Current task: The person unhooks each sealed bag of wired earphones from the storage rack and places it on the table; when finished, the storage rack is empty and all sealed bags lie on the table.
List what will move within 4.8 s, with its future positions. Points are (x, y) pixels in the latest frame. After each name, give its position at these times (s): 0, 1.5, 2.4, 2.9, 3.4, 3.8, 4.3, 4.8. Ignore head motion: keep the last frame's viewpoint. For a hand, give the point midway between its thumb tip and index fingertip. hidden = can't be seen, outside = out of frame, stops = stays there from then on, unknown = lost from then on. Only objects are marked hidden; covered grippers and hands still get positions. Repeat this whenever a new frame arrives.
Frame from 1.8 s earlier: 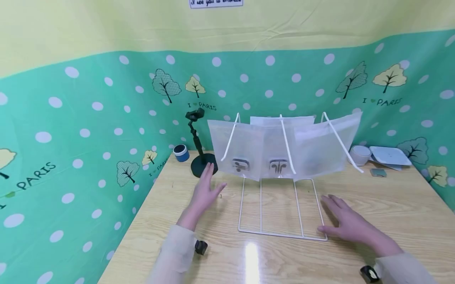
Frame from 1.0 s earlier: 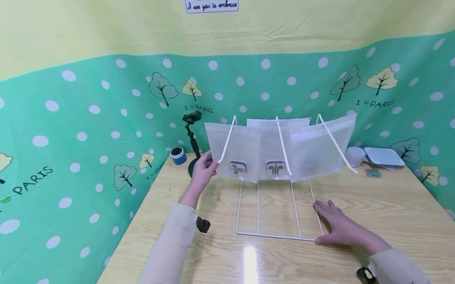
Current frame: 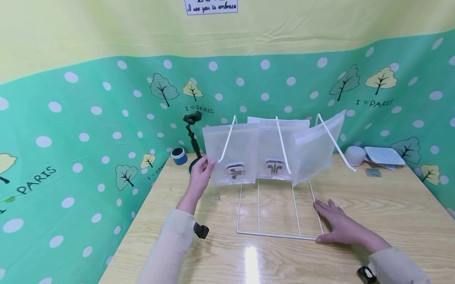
sealed bag of black earphones: (231, 155) (223, 178) (196, 203) (174, 198) (199, 206) (208, 212) (212, 212) (215, 212)
left hand: (211, 158) (194, 176) (162, 201) (141, 195) (174, 199) (185, 203) (188, 203) (191, 204)

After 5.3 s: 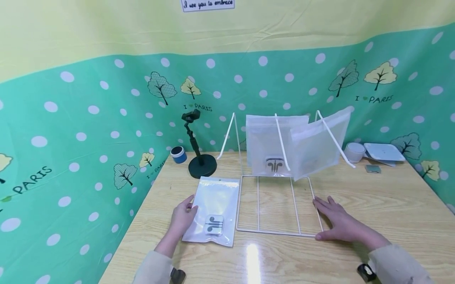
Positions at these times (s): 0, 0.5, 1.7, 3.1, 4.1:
left hand: (191, 203) (188, 204) (230, 178) (250, 151) (250, 148)

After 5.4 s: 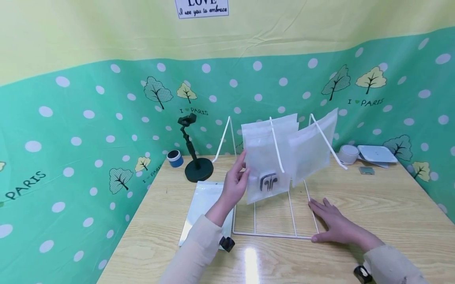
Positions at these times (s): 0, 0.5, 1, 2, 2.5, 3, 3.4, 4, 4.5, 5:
sealed bag of black earphones: (269, 164) (269, 172) (269, 185) (267, 204) (251, 205) (174, 177) (142, 182) (152, 206) (163, 215) (166, 214)
left hand: (246, 160) (243, 168) (240, 180) (235, 203) (208, 202) (132, 182) (102, 187) (123, 198) (140, 205) (142, 206)

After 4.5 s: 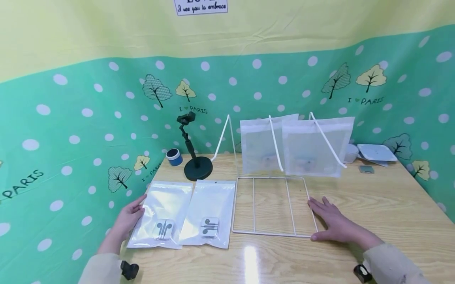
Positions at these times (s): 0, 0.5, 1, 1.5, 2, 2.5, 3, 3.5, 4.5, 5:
left hand: (139, 204) (141, 204) (140, 200) (186, 191) (225, 203) (240, 218) stops

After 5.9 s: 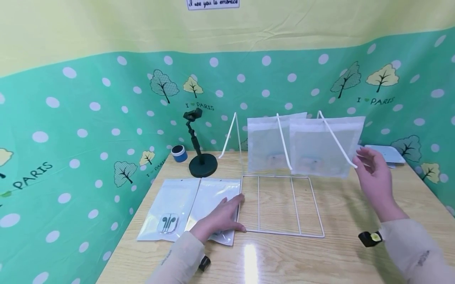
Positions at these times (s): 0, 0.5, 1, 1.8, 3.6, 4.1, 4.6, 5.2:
sealed bag of white earphones: (325, 147) (326, 148) (327, 152) (334, 170) hidden hidden (375, 203) (357, 210)
right hand: (360, 153) (349, 144) (348, 149) (356, 164) unknown

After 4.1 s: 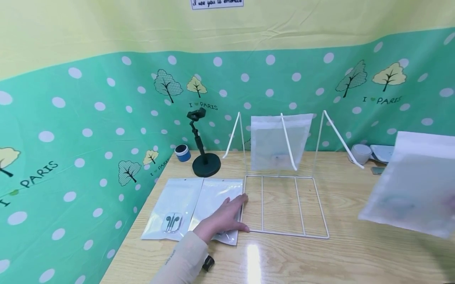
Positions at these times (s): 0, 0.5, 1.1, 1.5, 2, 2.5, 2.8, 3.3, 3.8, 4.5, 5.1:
sealed bag of white earphones: hidden (381, 204) (363, 211) (359, 213) (357, 214) (348, 213) stops
sealed bag of white earphones: (279, 143) (279, 143) (279, 143) (279, 143) (279, 143) (279, 143) (279, 143) (280, 143) (281, 146) (287, 158) (292, 174)

